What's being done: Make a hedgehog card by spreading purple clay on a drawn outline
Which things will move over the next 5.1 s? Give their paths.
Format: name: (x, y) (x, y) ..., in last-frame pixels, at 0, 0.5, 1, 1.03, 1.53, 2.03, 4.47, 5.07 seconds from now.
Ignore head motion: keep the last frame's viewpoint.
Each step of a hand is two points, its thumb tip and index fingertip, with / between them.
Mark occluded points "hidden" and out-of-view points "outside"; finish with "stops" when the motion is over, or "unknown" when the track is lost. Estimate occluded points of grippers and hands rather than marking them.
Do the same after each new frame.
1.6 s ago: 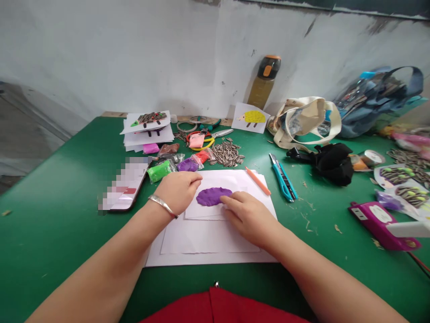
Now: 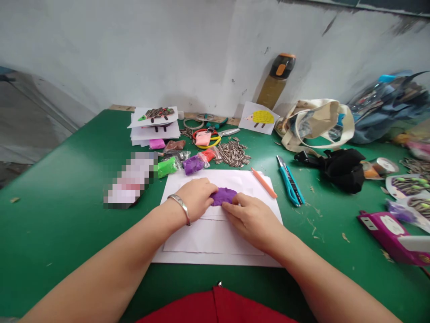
left hand: (211, 198)/(215, 197) (210, 196)/(215, 197) (209, 196)/(215, 197) (209, 196)/(215, 197) (206, 187)/(214, 189) (201, 182)/(209, 183) stops
right hand: (229, 211)/(222, 208) (230, 210)/(221, 206) (223, 213)/(215, 205) (223, 214)/(215, 204) (222, 217)/(216, 205) (221, 216)/(216, 198) (206, 214)/(201, 199) (208, 223)/(204, 208)

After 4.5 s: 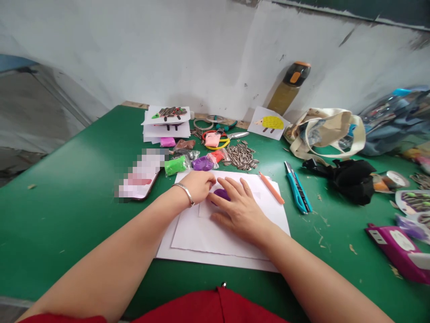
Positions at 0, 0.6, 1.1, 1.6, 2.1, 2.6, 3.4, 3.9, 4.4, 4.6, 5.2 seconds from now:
small white card: (207, 208) (207, 208) (209, 207) (212, 207) (227, 206) (232, 207) (232, 213) (232, 214) (231, 214) (230, 214) (220, 215)
left hand: (209, 183)/(214, 187) (208, 182)/(215, 186) (209, 184)/(215, 186) (211, 182)/(215, 186) (226, 188)/(220, 188) (224, 207)/(222, 195) (221, 212)/(222, 200) (220, 212)/(221, 200) (220, 212)/(221, 200) (218, 212)/(222, 198) (216, 208)/(218, 197)
right hand: (214, 214)/(210, 198) (216, 223)/(212, 208) (219, 217)/(213, 203) (224, 218)/(217, 205) (246, 193)/(234, 182) (249, 194)/(236, 188) (255, 199)/(241, 198) (253, 202)/(234, 191) (251, 201)/(234, 196) (248, 198)/(230, 190) (227, 205)/(220, 197)

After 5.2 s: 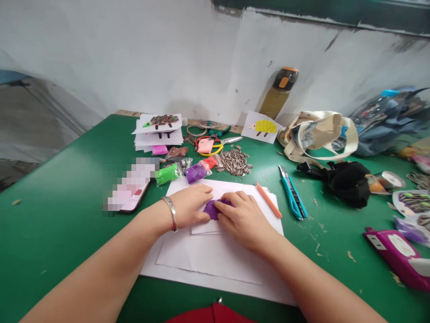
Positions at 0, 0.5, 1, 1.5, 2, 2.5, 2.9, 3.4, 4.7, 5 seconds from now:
purple clay: (214, 209) (213, 210) (213, 209) (221, 210) stops
small white card: (212, 225) (212, 225) (216, 224) (223, 224) stops
left hand: (209, 218)/(211, 206) (211, 219)/(213, 209) (213, 222)/(213, 210) (216, 223)/(215, 211) (216, 224)/(220, 207) (217, 227)/(223, 203) stops
right hand: (220, 215)/(213, 206) (222, 212)/(216, 205) (222, 210)/(218, 208) (243, 212)/(227, 203) (239, 209)/(224, 202) (247, 212)/(231, 204) (250, 217)/(231, 212) (251, 218)/(236, 220) (244, 211)/(224, 201) (242, 210)/(222, 199)

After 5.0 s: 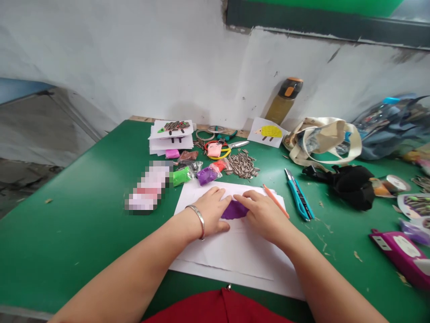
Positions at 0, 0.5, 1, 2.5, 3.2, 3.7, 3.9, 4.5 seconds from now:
small white card: (237, 223) (240, 226) (240, 227) (222, 223) (221, 222) (218, 223) stops
left hand: (229, 228)/(232, 202) (229, 230)/(238, 198) (228, 229)/(235, 202) (221, 204)/(228, 203) (221, 208)/(225, 207) stops
right hand: (253, 210)/(233, 199) (259, 209)/(242, 204) (258, 210)/(241, 206) (237, 223)/(228, 213) (233, 222)/(225, 208) (228, 226)/(223, 209) (228, 225)/(223, 207) (226, 228)/(220, 214)

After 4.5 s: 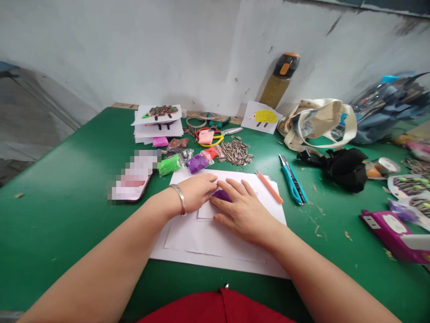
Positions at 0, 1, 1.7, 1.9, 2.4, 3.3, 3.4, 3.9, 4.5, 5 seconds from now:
purple clay: (222, 196) (227, 197) (231, 197) stops
small white card: (207, 210) (217, 210) (226, 210) (227, 209) (230, 209) (232, 212) stops
sunflower seed: hidden hidden hidden hidden hidden hidden hidden hidden (254, 189) (244, 187)
left hand: (213, 193)/(215, 197) (213, 202)/(216, 196) (213, 203)/(215, 196) (213, 202)/(215, 196) (213, 203)/(215, 196) (215, 209)/(221, 195) stops
right hand: (217, 216)/(211, 202) (225, 207)/(223, 181) (232, 204)/(228, 183) (235, 200)/(233, 178) (243, 187)/(237, 175) (240, 165)/(233, 166) (238, 164)/(232, 165) (242, 167)/(234, 168) (260, 186)/(253, 190) (250, 185)/(244, 192)

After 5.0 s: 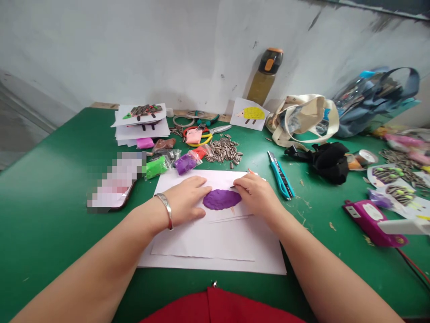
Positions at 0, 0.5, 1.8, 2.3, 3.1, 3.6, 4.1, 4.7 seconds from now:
sunflower seed: (233, 187) (232, 185) (235, 189) (239, 191) (241, 193) (241, 196) (238, 190) (222, 188)
right hand: (239, 184)/(233, 191) (238, 185)/(233, 191) (241, 188)/(237, 195) (245, 190)/(241, 199) (250, 193)/(249, 204) (251, 195)/(251, 208) (243, 189)/(240, 199) (228, 185)/(228, 194)

